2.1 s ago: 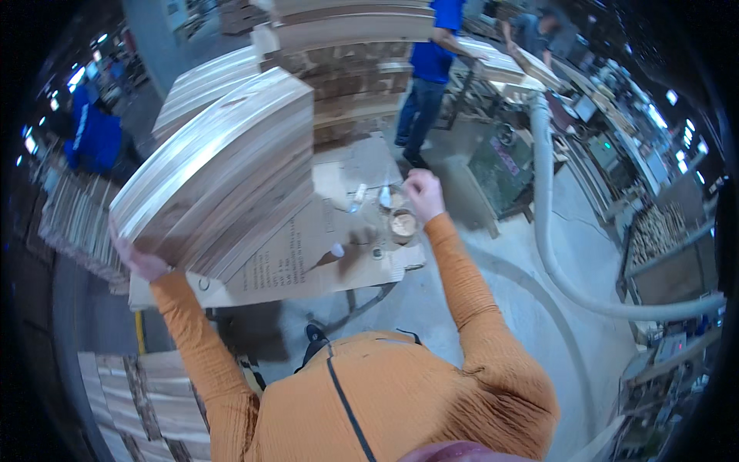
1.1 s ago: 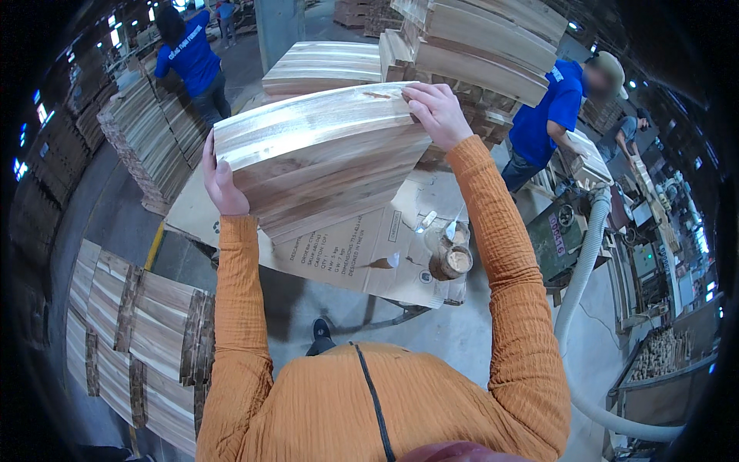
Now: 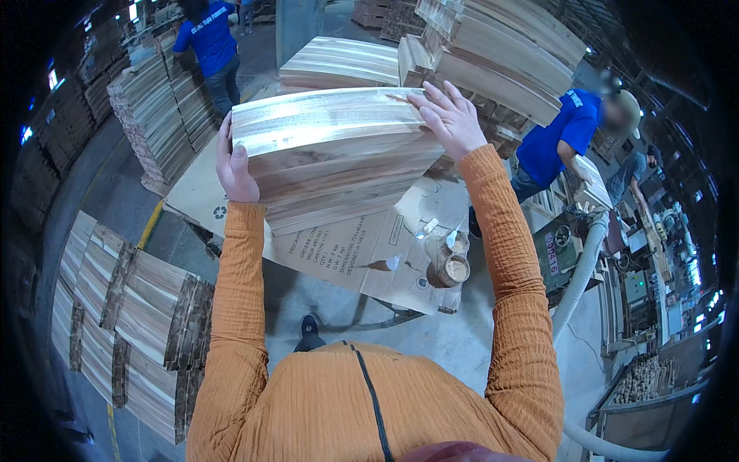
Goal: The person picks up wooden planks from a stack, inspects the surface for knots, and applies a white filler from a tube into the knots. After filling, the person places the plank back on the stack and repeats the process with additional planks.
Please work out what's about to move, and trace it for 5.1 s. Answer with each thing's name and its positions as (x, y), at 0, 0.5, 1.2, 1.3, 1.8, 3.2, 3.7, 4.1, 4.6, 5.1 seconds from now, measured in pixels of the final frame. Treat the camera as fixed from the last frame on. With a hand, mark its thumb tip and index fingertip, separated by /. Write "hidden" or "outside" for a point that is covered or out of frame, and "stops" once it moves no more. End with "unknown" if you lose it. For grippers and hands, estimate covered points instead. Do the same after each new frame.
small white glue bottle with nozzle: (391, 263) (391, 263) (391, 263) (391, 263) (391, 263) (485, 98) (421, 84) (418, 90) (413, 96) (410, 95)

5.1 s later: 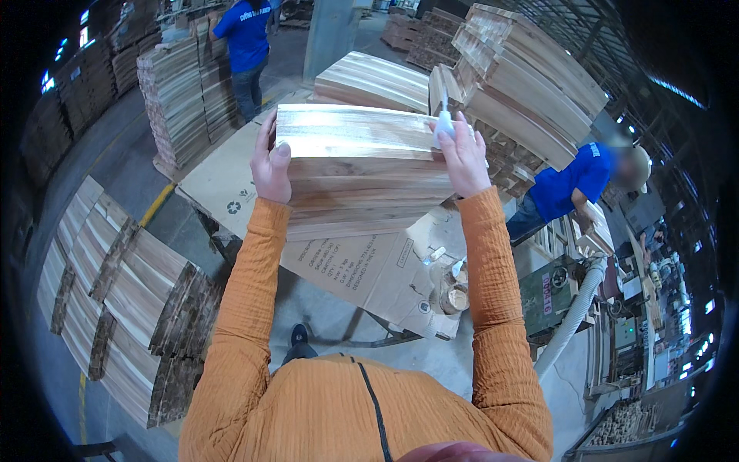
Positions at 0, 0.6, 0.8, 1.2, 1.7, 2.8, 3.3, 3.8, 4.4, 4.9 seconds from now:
small white glue bottle with nozzle: (445, 126) (440, 121) (451, 125) (455, 130) (492, 134) (482, 131) (485, 132) (489, 133) (493, 134) (501, 136)
right hand: (439, 133)/(441, 128) (438, 132)/(439, 123) (445, 136)/(446, 127) (448, 138)/(450, 132) (487, 130)/(484, 134) (468, 120)/(465, 129) (470, 120)/(467, 130) (473, 122)/(471, 131) (476, 123)/(475, 133) (486, 123)/(485, 133)

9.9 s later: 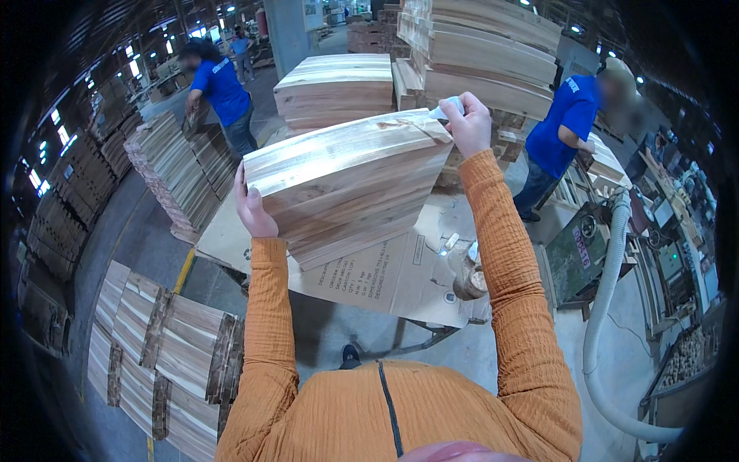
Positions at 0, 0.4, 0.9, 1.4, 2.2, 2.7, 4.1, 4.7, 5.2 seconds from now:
striped wooden panel with cracked edge: (348, 182) (347, 182) (347, 181) (347, 182) (335, 180) (336, 173) (333, 186) (358, 214) (360, 304)
small white glue bottle with nozzle: (448, 109) (449, 108) (438, 106) (436, 105) (487, 295) (474, 302) (457, 306) stops
left hand: (251, 188)/(244, 161) (250, 187)/(244, 161) (251, 186)/(245, 159) (251, 186)/(244, 160) (233, 163)/(238, 151) (230, 166)/(237, 151) (270, 251)/(278, 247) (253, 239)/(269, 219) (285, 292)/(307, 284)
right hand: (442, 101)/(450, 112) (444, 100)/(451, 112) (432, 99)/(437, 109) (434, 98)/(439, 108) (482, 298)/(483, 299) (466, 312)/(473, 308) (482, 148)/(464, 144) (476, 180)/(464, 171) (450, 245)/(439, 248)

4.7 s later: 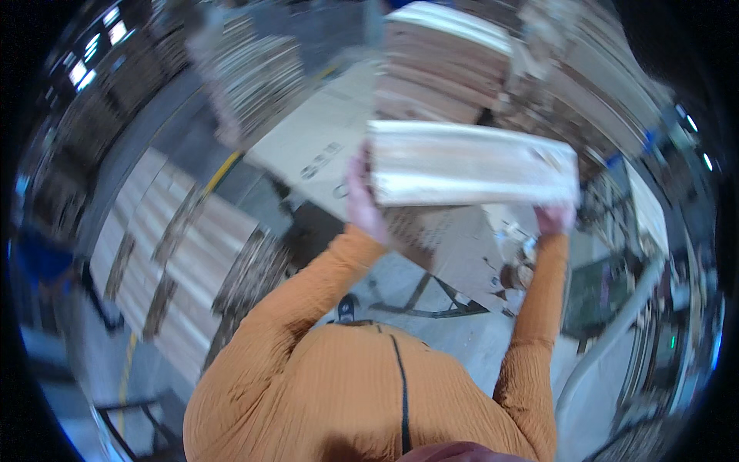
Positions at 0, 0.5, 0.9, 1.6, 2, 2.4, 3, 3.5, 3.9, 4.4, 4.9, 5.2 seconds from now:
striped wooden panel with cracked edge: (468, 173) (424, 258) (384, 271) (145, 328) (132, 338) (121, 322) (121, 285) (123, 273) stops
left hand: (348, 160)/(366, 144) (352, 223)/(373, 221) (322, 251)/(331, 247) (166, 371)/(176, 363) (164, 379)/(172, 371) (163, 357)/(171, 350) (148, 298)/(162, 303) (144, 293)/(152, 294) (198, 273)/(199, 271) (310, 211)/(315, 211) (360, 66)/(365, 78) (392, 14)/(393, 28)
right hand: (564, 185)/(554, 171) (514, 232)/(501, 231) (477, 241)/(475, 235) (172, 272)/(176, 266) (145, 301)/(146, 299) (128, 289)/(128, 288) (195, 265)/(197, 263) (216, 279)/(217, 279) (268, 281)/(271, 287) (390, 292)/(386, 296) (419, 267)/(414, 267) (447, 222)/(443, 220)

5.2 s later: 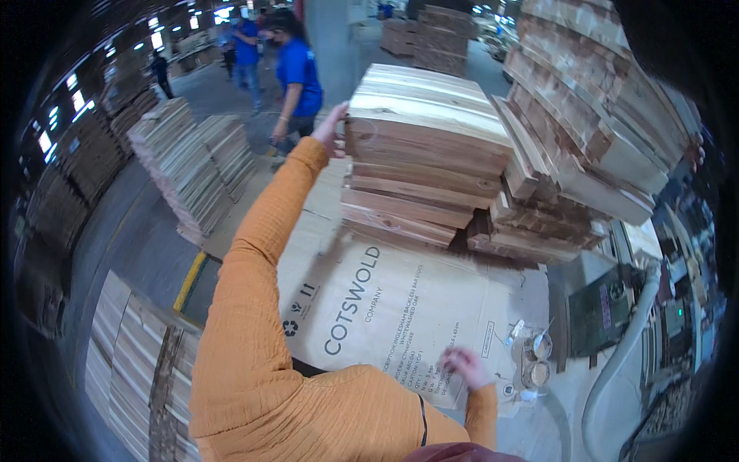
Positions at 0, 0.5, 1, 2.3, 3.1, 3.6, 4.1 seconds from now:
wooden panel with chalk-circled knot: (427, 113) (428, 128) (395, 158) (427, 409) (455, 323) (485, 358) (489, 357)
left hand: (344, 103)/(347, 115) (350, 108)/(358, 120) (286, 145)/(302, 147) (303, 446)/(322, 428) (406, 416)/(320, 367) (383, 417)/(335, 332) (394, 405)/(329, 332)
right hand: (451, 356)/(446, 351) (498, 172)/(510, 165) (500, 169)/(482, 169) (530, 386)/(502, 382) (581, 325)/(546, 314) (573, 336)/(567, 332) (533, 371)/(536, 365)

